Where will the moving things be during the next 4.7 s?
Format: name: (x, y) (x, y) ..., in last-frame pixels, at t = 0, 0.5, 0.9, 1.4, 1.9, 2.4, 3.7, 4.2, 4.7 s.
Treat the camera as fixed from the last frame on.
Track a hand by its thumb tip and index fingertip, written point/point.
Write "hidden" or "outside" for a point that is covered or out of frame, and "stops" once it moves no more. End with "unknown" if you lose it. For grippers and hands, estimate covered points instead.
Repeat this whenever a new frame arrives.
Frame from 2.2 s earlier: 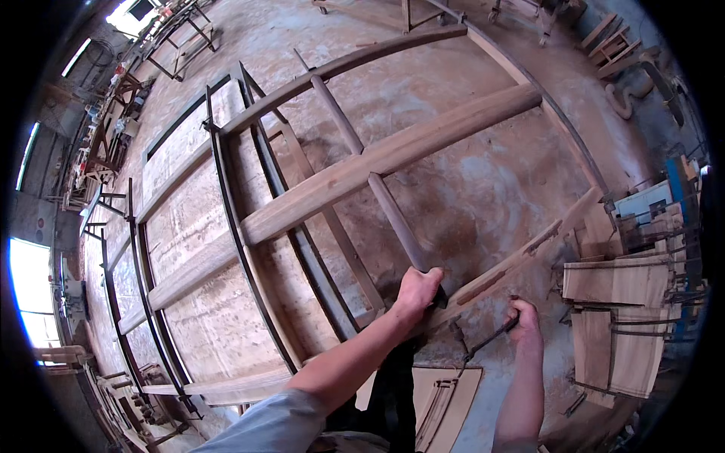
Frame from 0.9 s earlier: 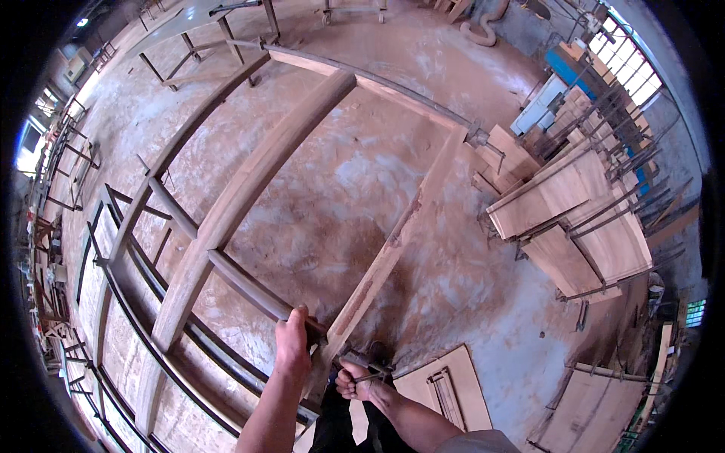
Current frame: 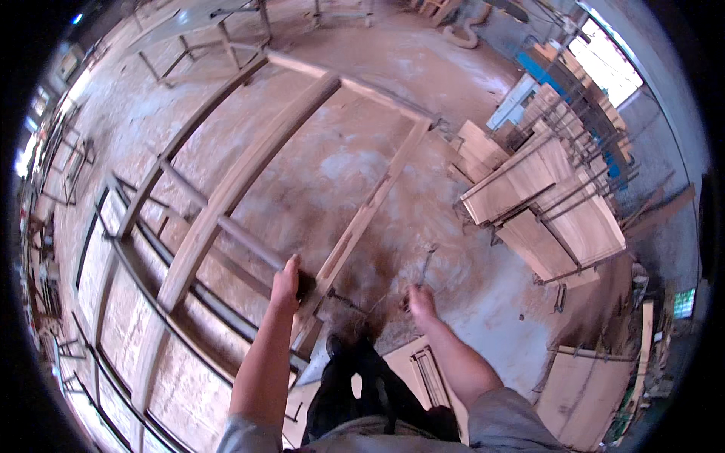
metal ring wrench: (423, 275) (470, 297) (515, 224) (470, 111) (420, 96) (385, 76) (354, 124) (319, 173) (304, 153)
claw hammer with dark handle: (231, 11) (231, 11) (231, 11) (231, 11) (231, 11) (231, 11) (228, 19) (273, 11) (305, 15)
left hand: (294, 256)/(304, 271) (283, 273)/(292, 289) (265, 265)/(251, 276) (392, 123)/(378, 137) (394, 125)/(384, 133) (400, 124)/(388, 133) (349, 121)/(350, 133) (317, 163)/(329, 174) (293, 151)/(302, 153)
right hand: (407, 287)/(408, 291) (465, 309)/(462, 314) (511, 233)/(508, 240) (473, 116)/(476, 126) (431, 100)/(438, 107) (403, 73)/(399, 77) (238, 25)/(244, 25) (267, 13)/(268, 16) (300, 28)/(301, 30)

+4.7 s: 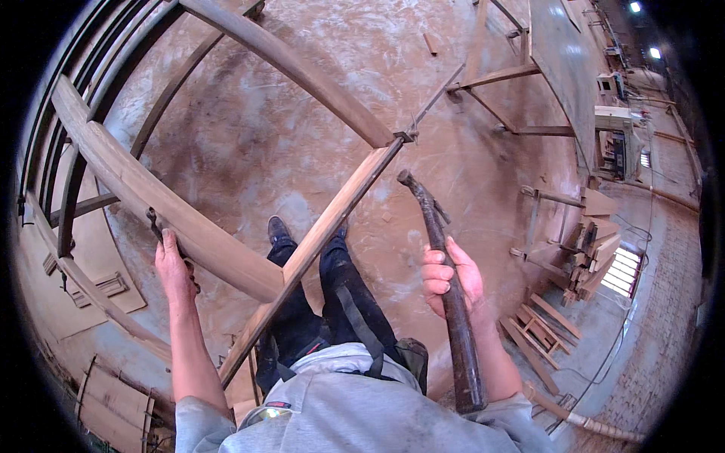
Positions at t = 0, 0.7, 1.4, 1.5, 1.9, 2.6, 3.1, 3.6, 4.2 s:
metal ring wrench: (165, 243) (170, 245) (175, 238) (181, 242) (231, 337) (243, 330) (241, 330) (237, 333) (230, 347)
claw hammer with dark handle: (449, 283) (417, 294) (416, 300) (409, 312) (364, 374) (298, 398) (318, 388) (305, 404) (293, 416)
left hand: (165, 229)/(178, 234) (168, 228)/(182, 238) (174, 223)/(190, 231) (184, 232)/(196, 244) (252, 340)/(240, 320) (259, 339)/(247, 314) (258, 340)/(245, 314) (253, 340)/(241, 320) (239, 350)/(231, 338)
right hand: (450, 238)/(437, 246) (430, 236)/(415, 250) (428, 237)/(410, 249) (419, 247)/(402, 258) (372, 304)/(363, 319) (323, 333)/(309, 347) (348, 325)/(333, 338) (324, 344)/(312, 355) (304, 361)/(293, 370)

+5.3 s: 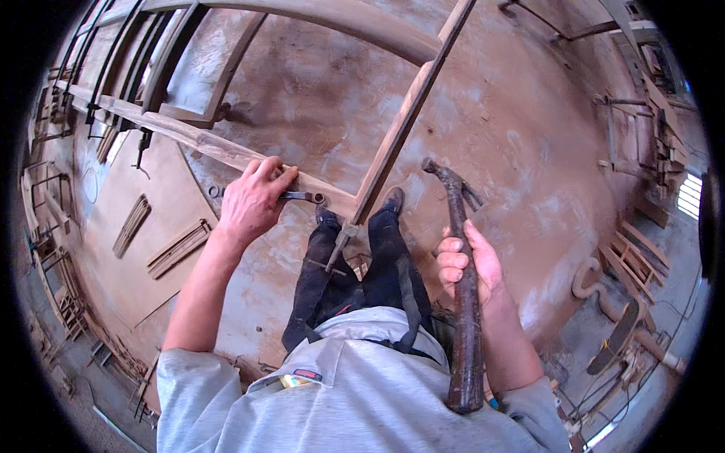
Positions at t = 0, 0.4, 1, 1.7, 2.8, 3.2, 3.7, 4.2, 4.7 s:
metal ring wrench: (272, 195) (281, 179) (282, 179) (292, 176) (282, 201) (283, 190) (221, 116) outside outside
claw hammer with dark handle: (464, 277) (407, 320) (421, 323) (438, 292) (501, 267) (542, 223) (585, 141) outside hidden
left hand: (284, 196)/(289, 172) (299, 195)/(296, 175) (301, 195)/(297, 175) (309, 190)/(303, 179) (283, 195)/(289, 175) (280, 191)/(286, 169) (231, 111)/(222, 122) outside outside
right hand: (468, 221)/(455, 231) (422, 257)/(402, 269) (442, 270)/(423, 273) (454, 250)/(433, 255) (496, 235)/(492, 248) (541, 195)/(539, 205) (577, 119)/(579, 127) outside outside

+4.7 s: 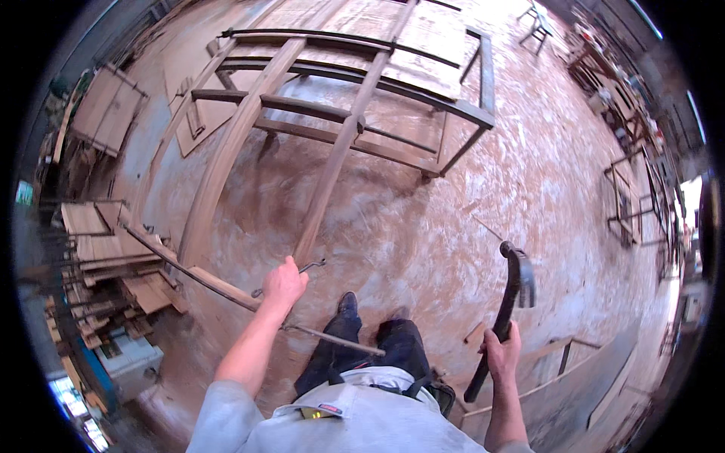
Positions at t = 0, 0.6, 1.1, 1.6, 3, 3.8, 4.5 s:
metal ring wrench: (292, 275) (291, 284) (301, 255) (303, 224) (332, 193) (315, 230) (313, 224)
claw hammer with dark handle: (501, 323) (469, 239) (403, 167) (387, 132) (404, 71) (378, 142) (372, 159)
left hand: (303, 274)/(288, 268) (296, 281)/(274, 271) (311, 249)/(296, 240) (328, 221)/(311, 213) (347, 194)/(328, 183) (333, 227)/(317, 216) (327, 220)/(314, 208)
right hand: (488, 329)/(495, 324) (463, 247)/(474, 244) (399, 176)/(405, 166) (387, 135)/(390, 130) (409, 74)/(408, 70) (384, 143)/(387, 138) (375, 165)/(381, 156)

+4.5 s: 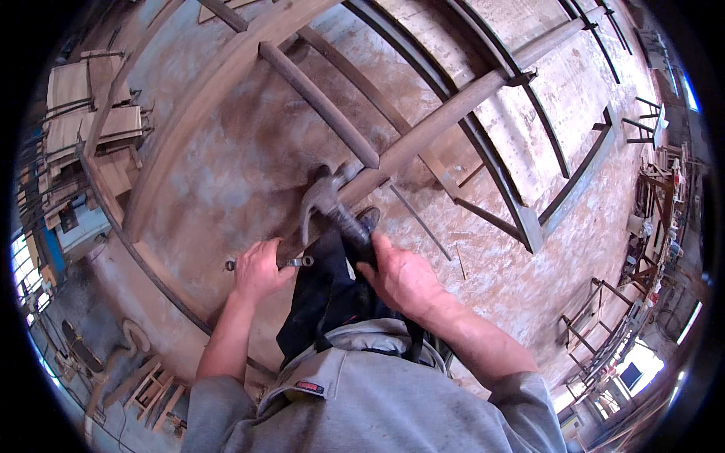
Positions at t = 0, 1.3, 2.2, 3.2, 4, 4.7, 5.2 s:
metal ring wrench: (270, 263) (280, 267) (181, 156) (183, 169) (178, 177) (182, 175) (184, 172)
claw hammer with dark handle: (368, 249) (365, 244) (289, 154) (241, 97) (213, 47) (206, 24) (296, 105)
left hand: (287, 263)/(279, 238) (300, 274)/(291, 245) (194, 156)/(172, 122) (194, 170)/(168, 135) stops
right hand: (365, 267)/(382, 251) (358, 264)/(376, 249) (285, 172)/(303, 154) (239, 116)/(251, 93) (200, 58)/(216, 40) (182, 32)/(198, 21) (274, 124)/(299, 103)

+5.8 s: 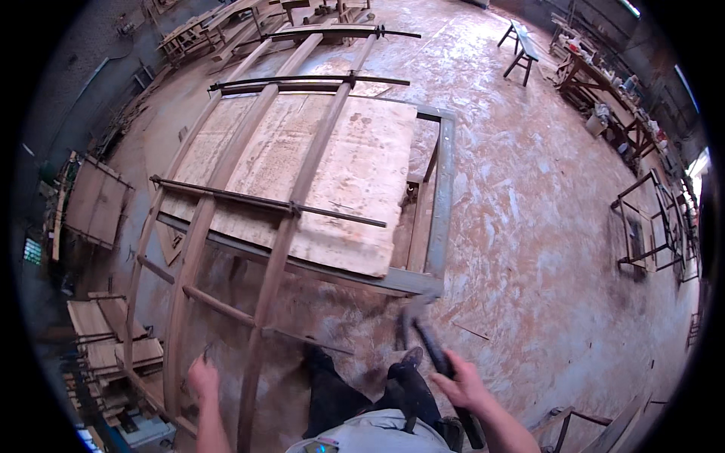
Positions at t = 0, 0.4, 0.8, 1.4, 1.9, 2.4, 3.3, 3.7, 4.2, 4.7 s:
metal ring wrench: (204, 360) (342, 293) (390, 270) (404, 163) (393, 149) (387, 127) (339, 138) (342, 137) (341, 131) (347, 134)
claw hammer with dark handle: (442, 366) (551, 368) (569, 283) (561, 186) (514, 86) (454, 49) (313, 61) (276, 61) (253, 65) (247, 60)
left hand: (208, 360)/(204, 355) (352, 293)/(347, 283) (399, 269)/(393, 264) (411, 158)/(404, 165) (399, 143)/(400, 151) (387, 119)/(388, 126) (336, 130)/(333, 144) (340, 128)/(339, 141) (338, 124)/(337, 140) (343, 130)/(350, 137)
right hand: (433, 378)/(442, 352) (545, 368)/(547, 362) (563, 281)/(566, 282) (557, 187)/(561, 191) (508, 87)/(511, 87) (452, 52)/(452, 51) (317, 72)/(317, 71) (280, 76)/(280, 76) (263, 79)/(262, 76) (249, 65)/(246, 68)

